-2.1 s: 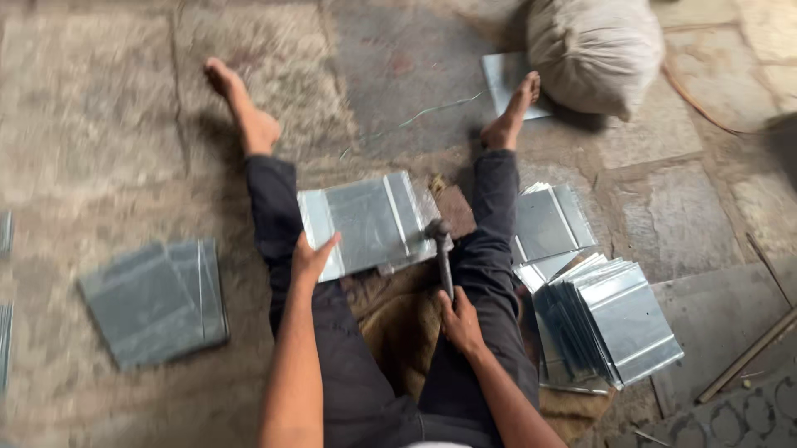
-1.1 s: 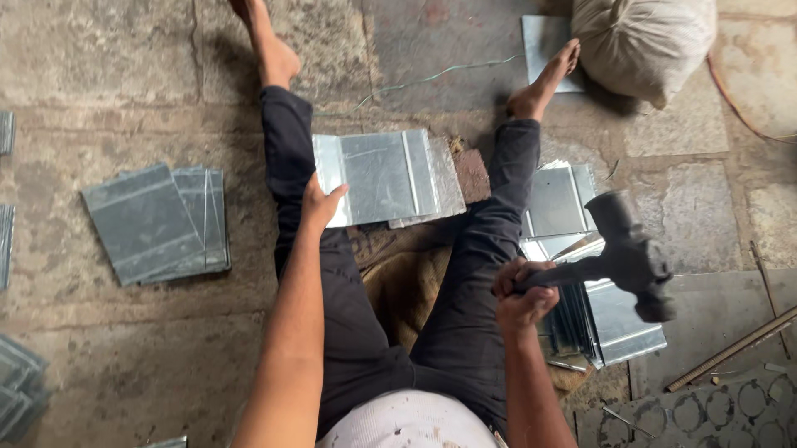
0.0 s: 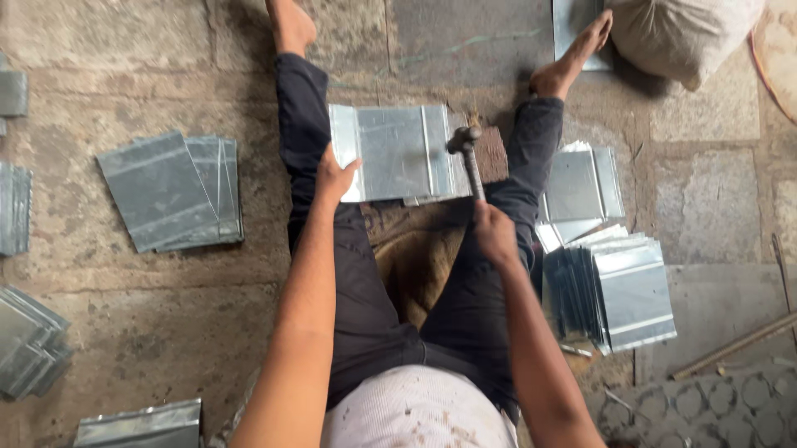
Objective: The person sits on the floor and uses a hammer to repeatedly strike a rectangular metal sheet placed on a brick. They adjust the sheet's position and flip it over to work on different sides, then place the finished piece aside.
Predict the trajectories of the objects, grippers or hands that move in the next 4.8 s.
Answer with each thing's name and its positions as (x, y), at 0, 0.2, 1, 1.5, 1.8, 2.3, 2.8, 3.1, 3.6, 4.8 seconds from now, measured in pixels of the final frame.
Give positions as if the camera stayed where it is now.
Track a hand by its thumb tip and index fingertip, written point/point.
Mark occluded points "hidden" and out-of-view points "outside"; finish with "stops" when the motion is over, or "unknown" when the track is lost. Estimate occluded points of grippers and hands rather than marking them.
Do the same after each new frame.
ball-peen hammer: (472, 167) (501, 169) (502, 155) (479, 117) (471, 127) (472, 185) (467, 216) (472, 194) (466, 183) (724, 355)
rectangular metal sheet with bent edges: (390, 153) (391, 151) (397, 150) (396, 151) (396, 157) (392, 157) (365, 175) (379, 83) (373, 129) (392, 132)
left hand: (360, 157)/(334, 136) (361, 156)/(336, 137) (364, 156)/(341, 136) (363, 160)/(337, 141) (362, 161)/(334, 142) (359, 165)/(339, 150) (340, 202)/(306, 191) (349, 111)/(314, 87) (351, 148)/(315, 137) (367, 142)/(332, 129)
right hand: (482, 200)/(478, 213) (492, 206)/(482, 222) (489, 187)/(480, 204) (485, 158)/(477, 180) (480, 154)/(478, 175) (479, 211)/(477, 231) (475, 244)/(479, 225) (476, 228)/(481, 205) (473, 217)/(470, 219) (630, 272)/(600, 254)

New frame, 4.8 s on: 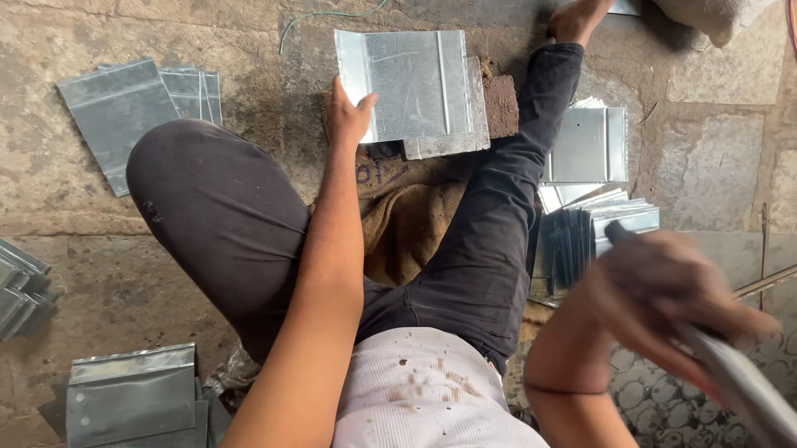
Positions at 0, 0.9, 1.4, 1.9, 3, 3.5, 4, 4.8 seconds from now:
ball-peen hammer: (747, 386) (479, 178) (751, 335) (692, 208) (488, 132) (662, 266) (767, 267) (760, 254)
rectangular metal sheet with bent edges: (403, 86) (408, 81) (407, 87) (410, 92) (407, 87) (412, 95) (415, 100) (414, 106)
left hand: (374, 96)/(333, 76) (377, 97)/(340, 76) (378, 96)/(339, 76) (378, 103)/(342, 84) (377, 99)/(340, 77) (380, 104)/(340, 81) (381, 107)/(345, 84) (383, 113)/(345, 89)
right hand: (662, 288)/(632, 265) (507, 202)/(491, 206) (682, 318)/(714, 290) (670, 233)/(663, 194) (488, 186)/(478, 200) (599, 240)/(602, 201) (687, 238)/(689, 225) (722, 282)/(712, 222)

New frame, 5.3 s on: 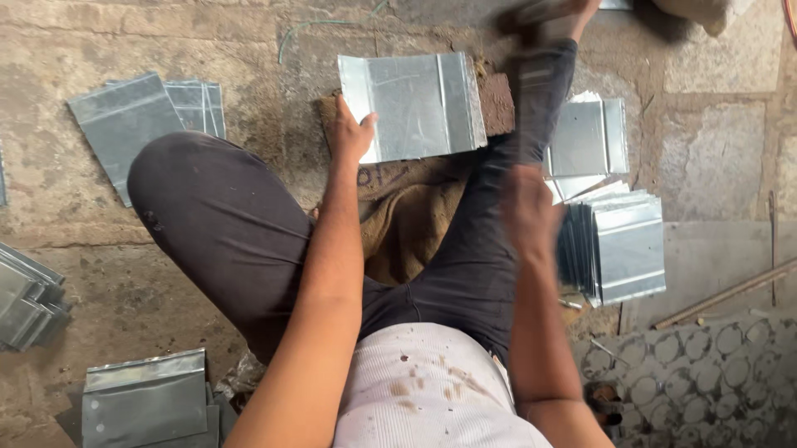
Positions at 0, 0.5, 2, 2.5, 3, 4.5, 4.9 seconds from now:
ball-peen hammer: (529, 87) (468, 131) (488, 124) (586, 182) (727, 199) (699, 180) (480, 76)
rectangular metal sheet with bent edges: (407, 107) (409, 106) (409, 128) stops
left hand: (374, 115)/(336, 94) (376, 115)/(339, 94) (375, 130)/(342, 105) (378, 132)/(343, 110) (376, 132)/(341, 111) (374, 136)/(342, 112) (371, 130)/(339, 109)
right hand: (524, 177)/(515, 189) (489, 178)/(485, 186) (498, 178)/(491, 192) (548, 186)/(553, 167) (720, 218)/(700, 166) (678, 205)/(652, 153) (487, 135)/(479, 152)

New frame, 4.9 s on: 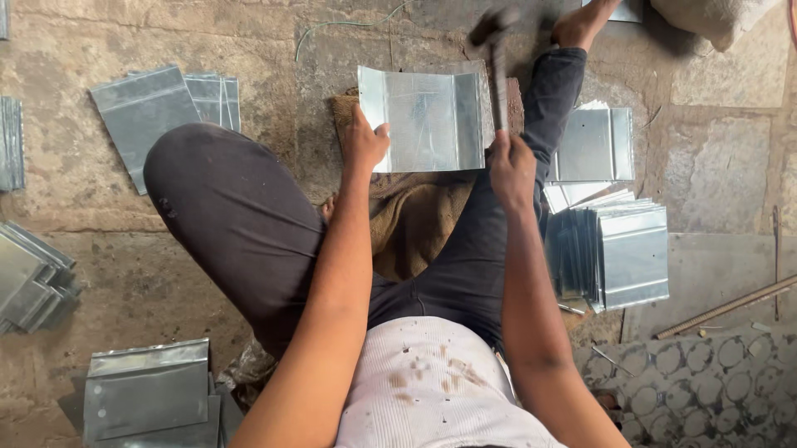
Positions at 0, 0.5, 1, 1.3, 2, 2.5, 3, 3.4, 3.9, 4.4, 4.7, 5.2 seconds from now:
ball-peen hammer: (498, 72) (487, 95) (605, 122) (481, 152) (484, 156) (522, 159) (511, 149) (508, 159) (488, 159) (476, 170) (529, 147) (477, 163)
rectangular metal sheet with bent edges: (421, 121) (423, 117) (419, 92) (418, 97) (417, 82) (457, 87) (449, 85) (438, 75) (420, 82) (424, 84) (426, 86) (418, 83)
left hand: (387, 124)/(356, 102) (388, 120)/(357, 98) (381, 106)/(348, 92) (385, 107)/(353, 92) (376, 89)/(362, 83) (424, 121)/(453, 112) (413, 119)/(377, 127) (400, 109)/(374, 102) (369, 75)/(339, 67) (400, 67)/(359, 83) stops
right hand: (503, 132)/(494, 149) (494, 149)/(485, 163) (560, 189)/(579, 165) (488, 190)/(497, 160) (484, 193)/(500, 170) (520, 181)/(522, 170) (490, 189)/(515, 166) (485, 198)/(510, 172) (476, 189)/(476, 194) (481, 204)/(468, 226) (521, 202)/(504, 215) (489, 197)/(487, 207)

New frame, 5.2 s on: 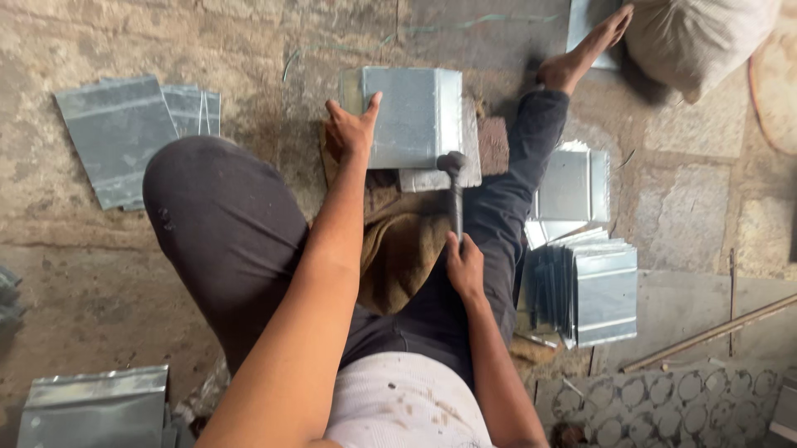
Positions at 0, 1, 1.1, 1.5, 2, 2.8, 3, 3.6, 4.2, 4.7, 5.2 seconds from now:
ball-peen hammer: (455, 197) (523, 189) (463, 178) (480, 175) (475, 161) (467, 168) (580, 151) (528, 159) (516, 102) (528, 99) (485, 133)
rectangular metal sheet with bent edges: (401, 117) (407, 122) (407, 119) (410, 124) (408, 133) (412, 135) (412, 133) (418, 138) (409, 140) (414, 142) (414, 132)
left hand: (380, 97)/(339, 108) (383, 102)/(349, 116) (384, 99)/(350, 112) (388, 103)/(351, 115) (385, 111)/(349, 122) (390, 114)/(352, 122) (388, 112)/(351, 121) (394, 117)/(356, 124) (387, 119)/(346, 124) (388, 118)/(351, 125) (387, 110)/(350, 120)
right hand: (464, 231)/(462, 240) (487, 231)/(478, 239) (475, 219)/(470, 237) (484, 215)/(480, 225) (486, 210)/(479, 225) (481, 205)/(477, 215) (531, 212)/(509, 221) (498, 195)/(490, 200) (510, 167)/(494, 185) (507, 164)/(494, 180) (479, 172)/(480, 183)

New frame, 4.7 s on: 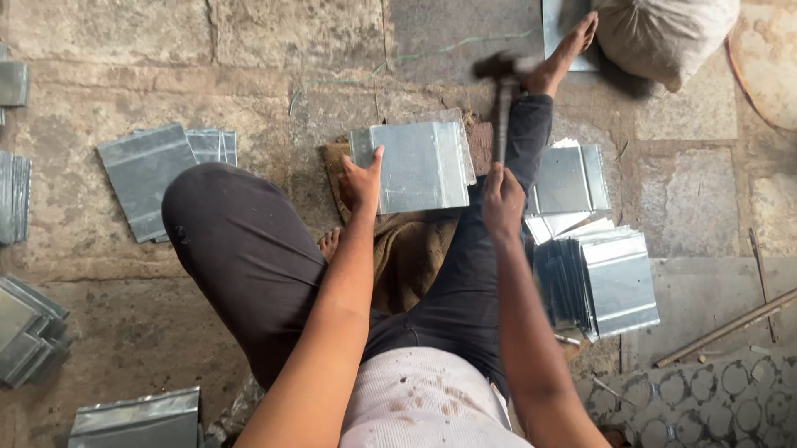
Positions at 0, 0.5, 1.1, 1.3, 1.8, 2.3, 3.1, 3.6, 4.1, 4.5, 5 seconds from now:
ball-peen hammer: (502, 109) (469, 146) (472, 166) (493, 155) (465, 188) (490, 192) (487, 190) (469, 187) (463, 189) (477, 182) (692, 314)
rectangular metal sheet with bent edges: (408, 167) (407, 157) (404, 144) (401, 144) (400, 129) (395, 135) (411, 162) (401, 145) (398, 149) (400, 155) (395, 149)
left hand: (381, 149)/(350, 161) (379, 142)/(349, 157) (374, 129)/(349, 147) (373, 124)/(345, 143) (369, 114)/(343, 134) (360, 150)/(341, 155) (392, 152)/(369, 145) (390, 174)/(375, 184) (380, 143)/(336, 109) (378, 153)/(340, 152) (376, 146)/(338, 150)
right hand: (495, 170)/(486, 188) (470, 182)/(474, 192) (474, 203)/(476, 216) (490, 207)/(488, 224) (479, 221)/(479, 234) (480, 229)/(483, 241) (480, 225)/(479, 235) (470, 233)/(482, 222) (465, 239)/(473, 222) (478, 226)/(481, 225) (583, 277)/(559, 242)

